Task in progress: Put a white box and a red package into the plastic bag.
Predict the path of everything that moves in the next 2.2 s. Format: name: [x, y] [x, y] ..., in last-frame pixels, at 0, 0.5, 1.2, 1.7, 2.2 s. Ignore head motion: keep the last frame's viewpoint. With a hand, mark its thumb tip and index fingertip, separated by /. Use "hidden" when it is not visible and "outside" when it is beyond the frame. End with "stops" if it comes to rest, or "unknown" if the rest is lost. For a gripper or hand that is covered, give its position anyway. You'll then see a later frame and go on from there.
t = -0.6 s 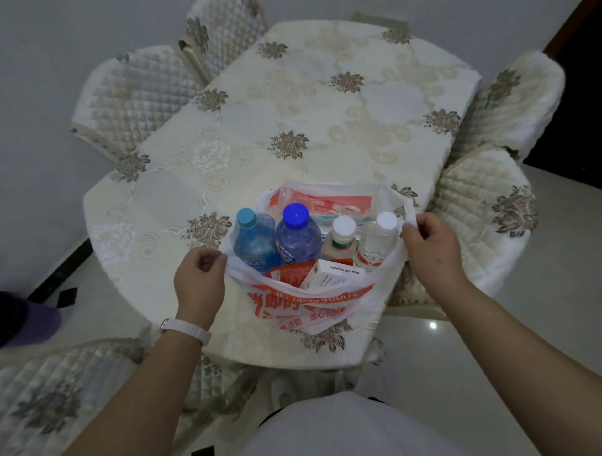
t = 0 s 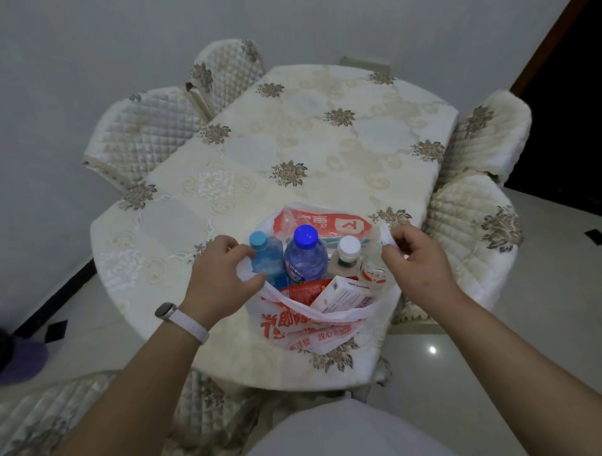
white plastic bag with red print: [317, 287] [309, 289] [307, 287] [304, 292] [297, 298]
left hand: [263, 272]/[254, 253] [220, 276]/[218, 277] [250, 239]/[239, 233] [218, 266]/[218, 267] [263, 227]/[254, 216]
right hand: [386, 248]/[386, 250] [384, 257]/[389, 263] [376, 248]/[376, 250] [366, 260]/[367, 265] [353, 250]/[352, 253]

